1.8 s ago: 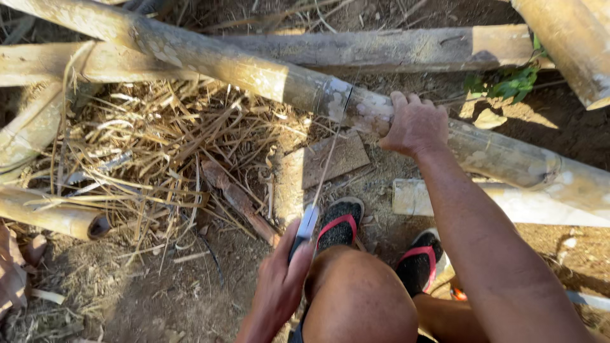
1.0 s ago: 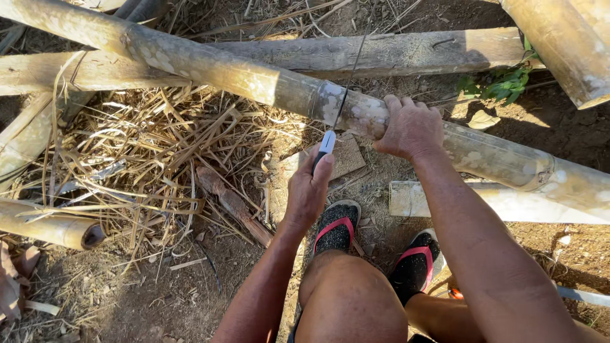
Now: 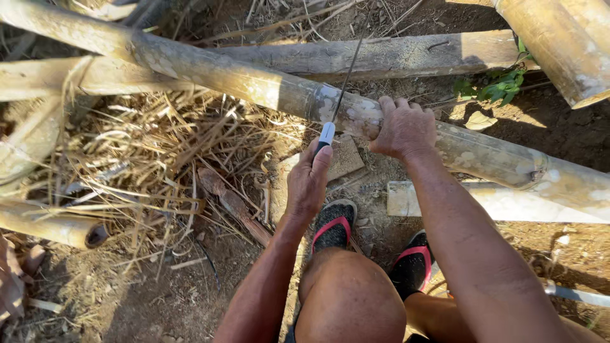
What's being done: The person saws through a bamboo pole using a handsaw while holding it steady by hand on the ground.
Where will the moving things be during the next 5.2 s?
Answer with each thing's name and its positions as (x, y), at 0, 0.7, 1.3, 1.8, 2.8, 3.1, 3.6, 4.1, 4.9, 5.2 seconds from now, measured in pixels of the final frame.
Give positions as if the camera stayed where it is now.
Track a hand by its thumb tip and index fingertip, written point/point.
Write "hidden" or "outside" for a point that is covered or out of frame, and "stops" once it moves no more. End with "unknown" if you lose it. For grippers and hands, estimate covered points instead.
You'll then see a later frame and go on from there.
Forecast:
handsaw with white and black handle: (342, 93) (312, 178) (336, 107) (315, 171) (340, 97) (288, 236) (335, 111) (297, 213) (290, 228) (327, 130)
left hand: (326, 149)/(323, 136) (287, 250)/(283, 227) (315, 166)/(312, 152) (294, 243)/(289, 222) (319, 158)/(321, 149) (266, 315)/(258, 283) (320, 163)/(317, 144) (268, 289)/(264, 267) (264, 306)/(259, 282) (309, 186)/(306, 180)
right hand: (369, 142)/(384, 98) (366, 157)/(380, 106) (369, 146)/(383, 108) (369, 147)/(384, 102) (370, 148)/(380, 101) (368, 144)/(381, 104) (376, 156)/(389, 98) (388, 153)/(402, 106) (384, 154)/(397, 105) (390, 153)/(402, 109)

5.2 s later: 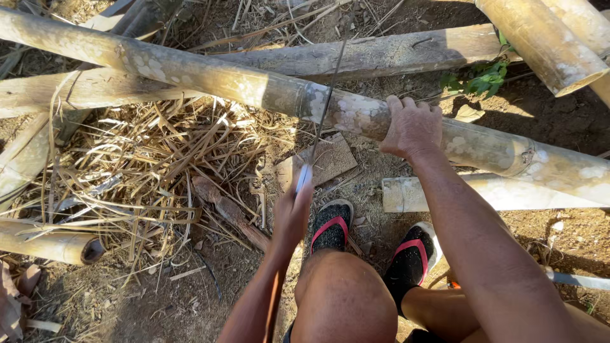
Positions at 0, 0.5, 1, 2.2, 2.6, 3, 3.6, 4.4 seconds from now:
handsaw with white and black handle: (319, 131) (286, 232) (330, 96) (296, 204) (317, 132) (306, 170) (286, 236) (288, 227)
left hand: (305, 186)/(302, 181) (265, 310)/(260, 287) (315, 152)/(311, 147) (271, 274)/(263, 252) (300, 203)/(297, 191) (278, 228)/(287, 231) (272, 301)/(263, 278) (271, 296)/(263, 274)

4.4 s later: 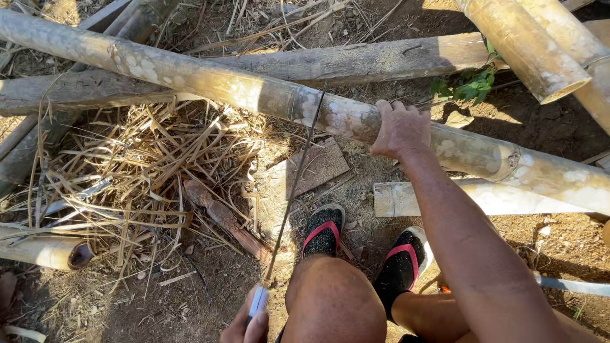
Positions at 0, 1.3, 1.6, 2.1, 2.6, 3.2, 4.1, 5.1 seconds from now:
handsaw with white and black handle: (281, 232) (313, 130) (299, 168) (322, 96) (320, 102) (303, 157) (319, 104) (307, 145)
left hand: (263, 301)/(255, 279) (295, 191)/(291, 177) (280, 238)/(274, 217) (309, 152)/(311, 149) (305, 156)/(304, 148) (283, 219)/(278, 203) (305, 158)/(304, 151) (288, 207)/(293, 203)

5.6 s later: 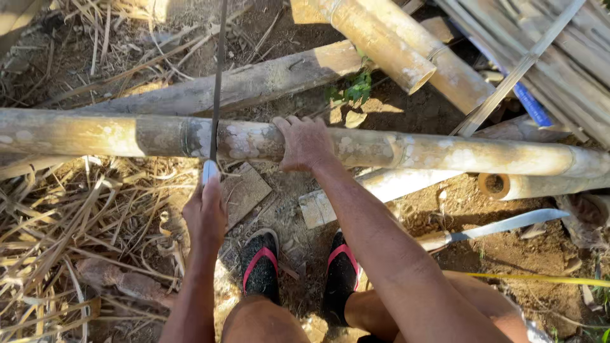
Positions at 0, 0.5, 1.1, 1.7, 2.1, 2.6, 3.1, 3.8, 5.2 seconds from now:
handsaw with white and black handle: (215, 119) (206, 275) (205, 234) (215, 144) (206, 239) (205, 237) (210, 118) (215, 145) (205, 263)
left hand: (210, 192)/(220, 195) (202, 285)/(211, 281) (195, 297)/(201, 286) (208, 217)/(209, 210) (195, 295)/(195, 280) (195, 305)/(191, 288) (212, 180)/(220, 179) (211, 219)/(216, 211) (202, 291)/(202, 282)

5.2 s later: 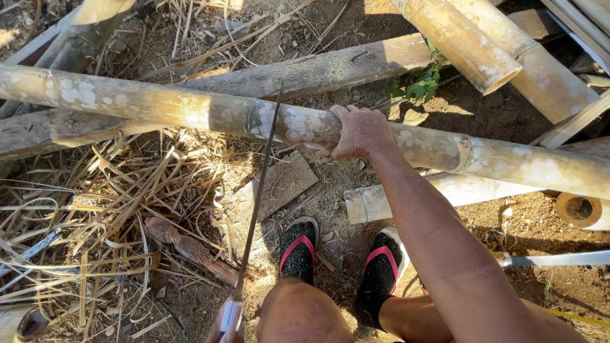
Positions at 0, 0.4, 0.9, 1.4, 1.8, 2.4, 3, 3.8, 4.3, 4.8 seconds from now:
handsaw with white and black handle: (250, 240) (274, 126) (269, 162) (277, 129) (266, 178) (281, 115) (277, 136) (281, 105) (253, 238) (265, 189)
left hand: (246, 265)/(245, 256) (267, 189)/(267, 180) (253, 233)/(250, 218) (270, 198)/(272, 193) (250, 258)/(246, 237) (267, 180)/(270, 177) (271, 196)/(269, 186) (271, 166)/(274, 164) (241, 278)/(235, 264) (250, 246)/(256, 238)
right hand: (340, 158)/(335, 109) (344, 155)/(339, 107) (320, 153)/(329, 110) stops

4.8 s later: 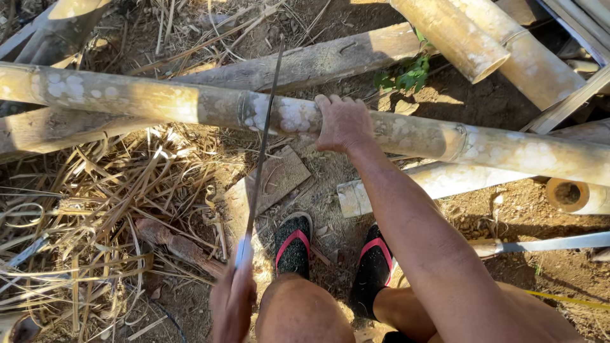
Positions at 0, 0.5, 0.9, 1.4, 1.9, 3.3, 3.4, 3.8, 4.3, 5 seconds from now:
handsaw with white and black handle: (256, 191) (266, 103) (244, 261) (263, 126) (255, 198) (257, 182) (261, 147) (260, 148) (263, 170) (248, 263)
long bamboo pole with white blotches: (255, 111) (251, 112) (252, 115) (253, 112) (258, 114) (256, 111) (256, 109) (257, 111) (264, 126) (265, 128)
left hand: (243, 249)/(249, 240) (261, 166)/(269, 172) (230, 312)/(231, 293) (257, 189)/(256, 178) (242, 276)/(233, 261) (242, 258)/(239, 241) (256, 207)/(252, 195) (252, 218)/(246, 197) (250, 241)/(248, 221) outside/(222, 320)
right hand: (314, 150)/(321, 103) (311, 150)/(317, 104) (309, 154)/(318, 104) (309, 153)/(318, 104) (313, 155)/(320, 107) (313, 151)/(317, 99) (315, 151)/(317, 99) (313, 150)/(320, 102) (325, 165)/(325, 119) (323, 171)/(327, 118)

